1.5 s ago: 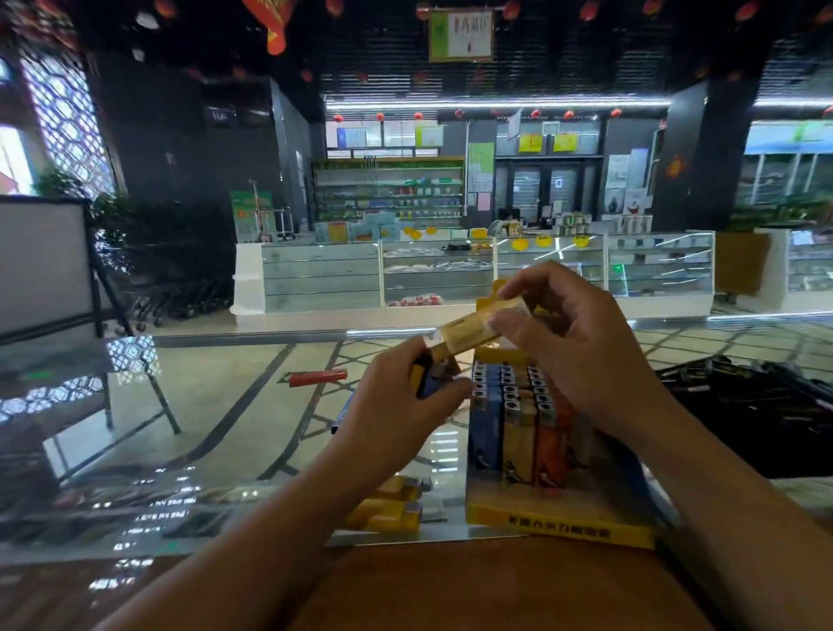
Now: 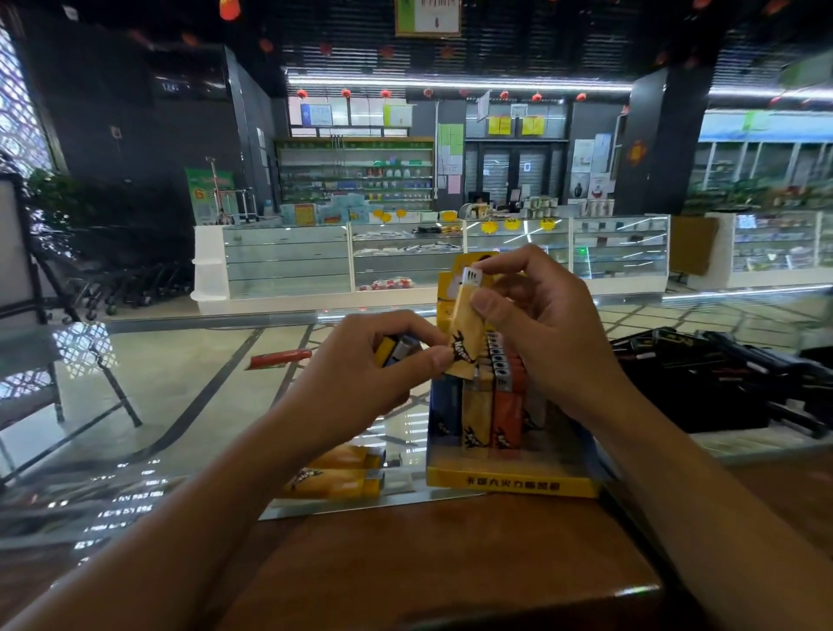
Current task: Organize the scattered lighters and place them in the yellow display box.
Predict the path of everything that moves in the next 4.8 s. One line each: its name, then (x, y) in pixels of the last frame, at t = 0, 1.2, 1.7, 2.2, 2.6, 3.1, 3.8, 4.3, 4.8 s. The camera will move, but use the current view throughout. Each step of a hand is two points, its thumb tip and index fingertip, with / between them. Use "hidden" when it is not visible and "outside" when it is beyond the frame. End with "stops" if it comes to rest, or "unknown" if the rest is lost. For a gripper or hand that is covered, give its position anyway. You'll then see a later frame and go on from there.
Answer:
tan lighter: (466, 325) (477, 425) stops
blue lighter: (404, 351) (390, 346) (394, 352) (440, 316) (450, 318) (440, 347) (443, 406) (439, 409) (445, 413)
yellow lighter: (384, 350) (370, 343) (382, 351) (376, 351) (395, 368) (360, 336) (370, 346) (359, 337) (354, 327)
left hand: (452, 351)/(452, 358) (434, 353)/(419, 308) (441, 366)/(417, 303) (432, 352)/(428, 322) (441, 356)/(446, 376) (407, 329)/(414, 328) (404, 352)/(407, 324) (401, 339)/(398, 316) (395, 316)/(400, 313)
right hand: (473, 290)/(476, 271) (407, 344)/(417, 319) (385, 352)/(387, 304) (467, 273)/(459, 269) (469, 283)/(463, 266) (444, 325)/(443, 299) (432, 372)/(442, 364) (427, 373)/(432, 365) (427, 361)/(428, 331)

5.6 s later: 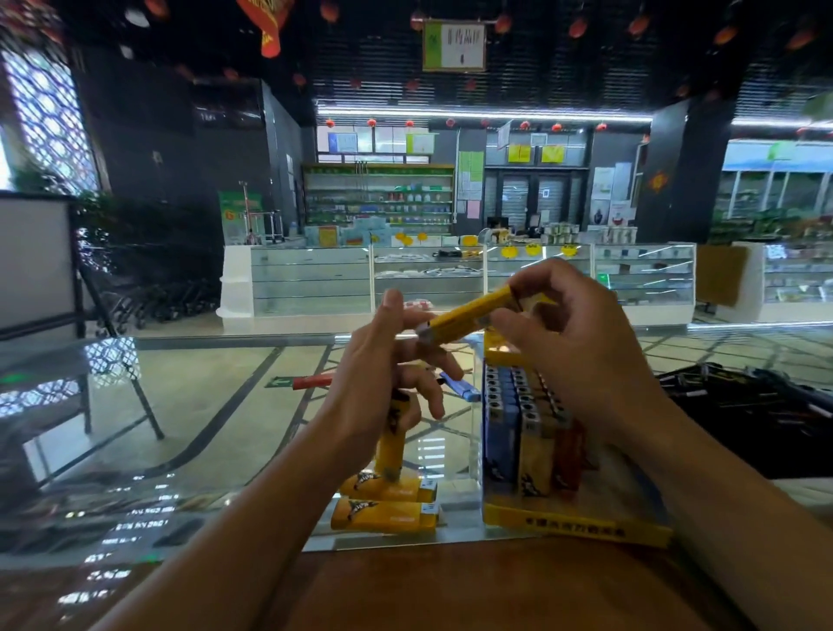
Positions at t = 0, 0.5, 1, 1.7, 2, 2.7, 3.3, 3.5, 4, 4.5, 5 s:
yellow lighter: (470, 316) (464, 339) (487, 381) (656, 365) (616, 407) (614, 411) hidden hidden hidden hidden hidden
yellow lighter: (392, 440) (397, 428) (434, 374) (423, 440) (430, 440) (428, 427) (432, 356) (454, 336) (490, 353) (529, 345) (628, 401)
left hand: (398, 291)/(447, 325) (446, 325)/(443, 309) (490, 365)/(476, 355) (439, 328)/(440, 326) (435, 333)/(440, 328) (407, 324)/(417, 316) (388, 282)/(380, 291) (427, 314)/(431, 287) (474, 354)/(471, 331) (494, 368)/(485, 339) (508, 515)/(488, 384)
right hand: (489, 310)/(501, 298) (471, 382)/(488, 311) (484, 372)/(477, 323) (658, 341)/(673, 318) (608, 388)/(613, 374) (626, 369)/(612, 361) (452, 366)/(454, 335) (494, 314)/(488, 297) (502, 310)/(488, 304) (533, 323)/(542, 291) (615, 380)/(628, 360)

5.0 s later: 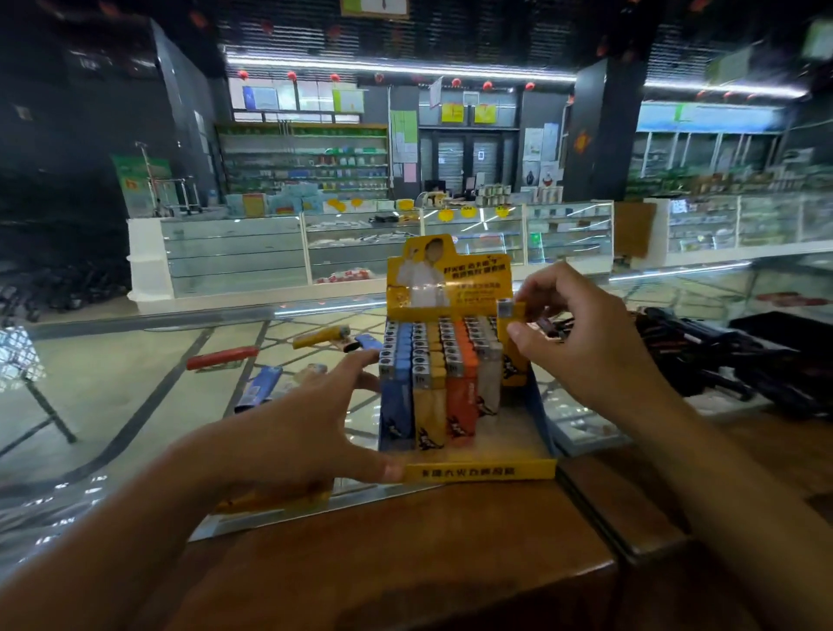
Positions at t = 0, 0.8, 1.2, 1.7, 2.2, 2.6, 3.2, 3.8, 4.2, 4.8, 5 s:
yellow lighter: (513, 343) (513, 363) stops
yellow lighter: (273, 498) (273, 498) (273, 498) (298, 489) (240, 411) hidden hidden (235, 377) (404, 316) (447, 312) (461, 277)
yellow lighter: (283, 462) (283, 462) (283, 462) (293, 460) (253, 380) (248, 379) (259, 386) (221, 374) (355, 255) (408, 260) (413, 265)
blue lighter: (259, 388) (259, 388) (259, 388) (259, 388) (259, 388) (259, 388) hidden hidden (386, 244) (440, 251) (446, 251)
left hand: (406, 470)/(391, 342) (379, 373)/(377, 338) (279, 481)/(299, 427) (295, 510)/(295, 462) (255, 405)/(255, 390) (271, 405)/(253, 367) (274, 407)/(248, 409) (246, 392)/(240, 395) (406, 263)/(433, 282) (463, 276)/(459, 264) (481, 278)/(462, 257)
right hand: (510, 326)/(519, 304) (515, 332)/(510, 318) (424, 342)/(404, 292) (380, 473)/(334, 432) (391, 508)/(355, 462) (366, 508)/(344, 481) (381, 504)/(376, 498) (396, 426)/(387, 412) (436, 269)/(434, 246) (465, 278)/(461, 261) (457, 284)/(460, 255)

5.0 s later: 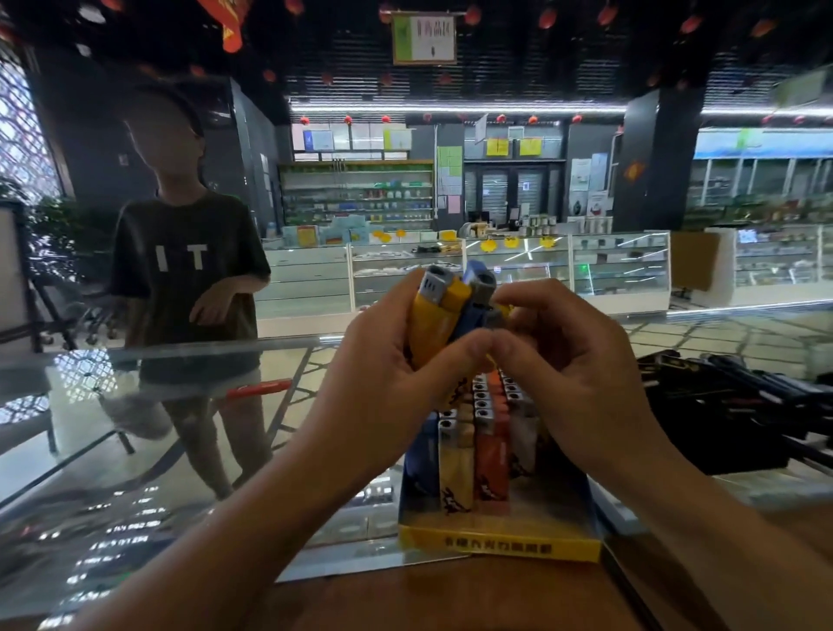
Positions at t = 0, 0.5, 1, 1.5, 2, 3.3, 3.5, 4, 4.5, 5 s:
yellow lighter: (487, 332) (509, 325) (515, 341) (571, 362) (555, 416) (537, 440) stops
yellow lighter: (436, 316) (430, 342) (395, 328) (386, 378) (389, 381) (376, 334) (371, 330) (357, 327) (384, 395) (389, 393)
blue lighter: (474, 301) (465, 336) (429, 317) (403, 377) (408, 380) (415, 347) (442, 337) (453, 343) (423, 431) (419, 467)
left hand: (509, 333)/(489, 308) (482, 367)/(466, 351) (453, 336)/(432, 337) (412, 389)/(419, 414) (413, 393)/(419, 410) (419, 340)/(434, 345) (413, 344)/(428, 340) (399, 341)/(400, 339) (408, 414)/(407, 419) (407, 419)/(411, 418)
right hand: (484, 336)/(488, 306) (534, 302)/(533, 287) (535, 312)/(547, 292) (583, 330)/(588, 317) (556, 394)/(567, 379) (432, 304)/(421, 296) (457, 288)/(446, 281) (464, 319)/(465, 287) (427, 411)/(426, 379) (415, 451)/(416, 414)

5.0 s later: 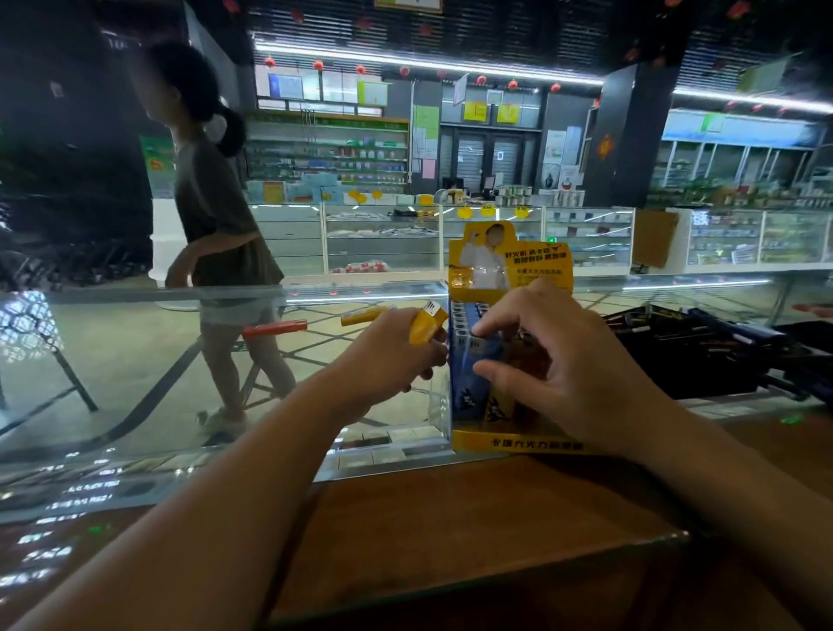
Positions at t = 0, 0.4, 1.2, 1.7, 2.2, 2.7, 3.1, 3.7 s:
yellow lighter: (427, 324) (425, 298) (484, 252) (549, 234) (608, 330) (584, 362) (582, 362) hidden
left hand: (444, 348)/(447, 347) (443, 315)/(444, 325) (478, 283)/(487, 270) (438, 283)/(443, 255) (459, 453)/(466, 355) (470, 437)/(464, 345) (420, 362)/(429, 324) (378, 340)/(369, 325)
right hand: (477, 363)/(476, 331) (477, 348)/(467, 330) (498, 230)/(502, 231) (558, 217)/(565, 185) (603, 307)/(611, 279) (578, 341)/(583, 327) (581, 334)/(577, 325) (523, 374)/(505, 318)

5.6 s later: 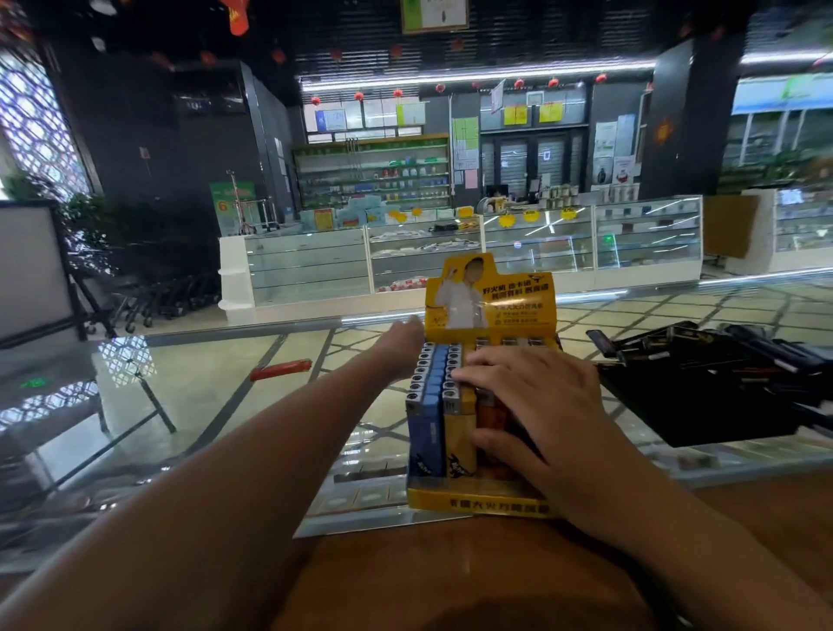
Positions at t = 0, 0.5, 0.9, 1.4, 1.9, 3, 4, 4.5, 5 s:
blue lighter: hidden hidden (375, 395) (374, 341) (384, 338) (387, 318) (428, 336) (428, 438) (428, 448)
tan lighter: hidden hidden hidden (343, 335) (349, 331) (327, 345) (350, 367) (375, 402) (363, 354)
tan lighter: hidden hidden (372, 351) (311, 302) (321, 304) (281, 305) (336, 336) (372, 362) (346, 332)
left hand: (419, 324)/(414, 327) (415, 358)/(412, 340) (393, 375)/(391, 374) (370, 307)/(391, 300) (375, 305)/(397, 290) (370, 313)/(369, 304) (388, 366)/(383, 346) (404, 391)/(402, 371) (403, 361)/(407, 340)
right hand: (467, 422)/(449, 376) (469, 434)/(449, 375) (464, 441)/(453, 368) (369, 320)/(372, 270) (381, 331)/(374, 284) (394, 351)/(390, 339) (419, 329)/(425, 280) (409, 440)/(410, 395) (380, 343)/(376, 300)

